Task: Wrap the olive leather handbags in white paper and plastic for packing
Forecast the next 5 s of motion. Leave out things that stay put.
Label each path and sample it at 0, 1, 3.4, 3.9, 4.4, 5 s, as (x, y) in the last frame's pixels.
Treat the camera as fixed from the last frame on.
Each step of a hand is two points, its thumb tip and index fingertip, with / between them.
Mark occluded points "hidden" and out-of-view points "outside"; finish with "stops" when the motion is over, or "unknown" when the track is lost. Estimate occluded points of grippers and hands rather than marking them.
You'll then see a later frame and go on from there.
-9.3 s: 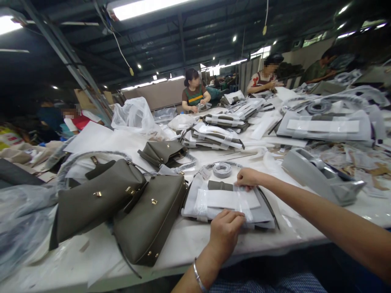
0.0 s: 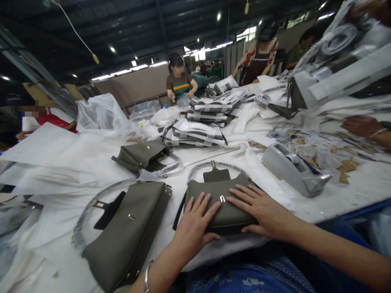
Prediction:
olive leather handbag with gold clasp: (220, 203) (219, 208) (213, 197) (224, 218) (218, 210) (217, 206)
white wrapping paper sheet: hidden hidden (98, 252) (187, 183) (212, 197) (219, 204)
left hand: (214, 235)/(218, 204) (223, 244)/(228, 220) (222, 235)/(222, 218) (221, 237)/(224, 217) (221, 238)/(226, 217) (221, 236)/(225, 226)
right hand: (245, 225)/(227, 198) (240, 237)/(222, 213) (128, 218)/(134, 208) (197, 163)/(198, 157) (231, 222)/(215, 197) (228, 219)/(218, 210)

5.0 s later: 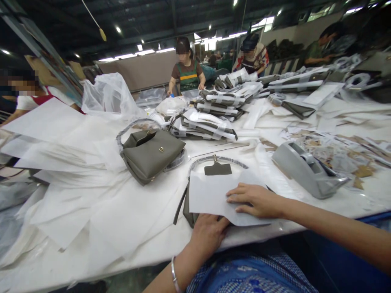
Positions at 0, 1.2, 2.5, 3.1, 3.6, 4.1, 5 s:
olive leather handbag with gold clasp: (225, 199) (225, 200) (226, 200) (228, 201) (228, 202) (224, 190) (222, 185)
white wrapping paper sheet: (227, 198) (225, 198) (228, 199) (228, 201) (228, 200) (226, 188) (223, 186)
left hand: (227, 228)/(231, 219) (223, 231)/(233, 216) (227, 211)/(226, 188) (228, 218)/(227, 197) (224, 221)/(226, 199) unknown

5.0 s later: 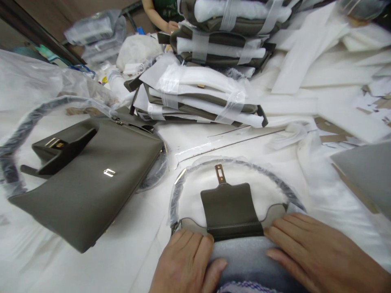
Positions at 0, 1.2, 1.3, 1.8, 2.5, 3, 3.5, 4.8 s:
olive leather handbag with gold clasp: (238, 256) (254, 277) (254, 281) (257, 285) outside outside outside outside
white wrapping paper sheet: (241, 262) (263, 280) (264, 284) (262, 292) outside outside outside outside
left hand: (224, 255)/(214, 247) outside/(259, 272) outside/(256, 268) outside/(256, 274) outside outside outside outside
right hand: (267, 250)/(265, 240) (252, 223)/(260, 220) (253, 223)/(259, 220) (222, 194)/(219, 181) outside/(236, 289) outside outside/(261, 279) outside

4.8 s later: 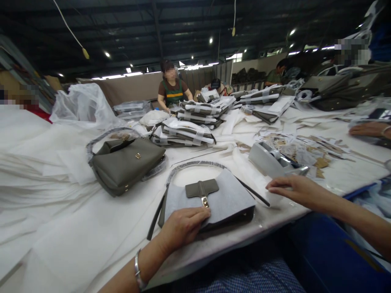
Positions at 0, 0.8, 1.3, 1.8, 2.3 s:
left hand: (201, 221)/(212, 215) (201, 223)/(212, 218) (210, 220)/(211, 217) (215, 226)/(223, 213) (217, 230)/(221, 210)
right hand: (267, 190)/(266, 189) (205, 203)/(204, 206) (217, 218)/(208, 206) (256, 225)/(247, 214) (257, 227)/(257, 203)

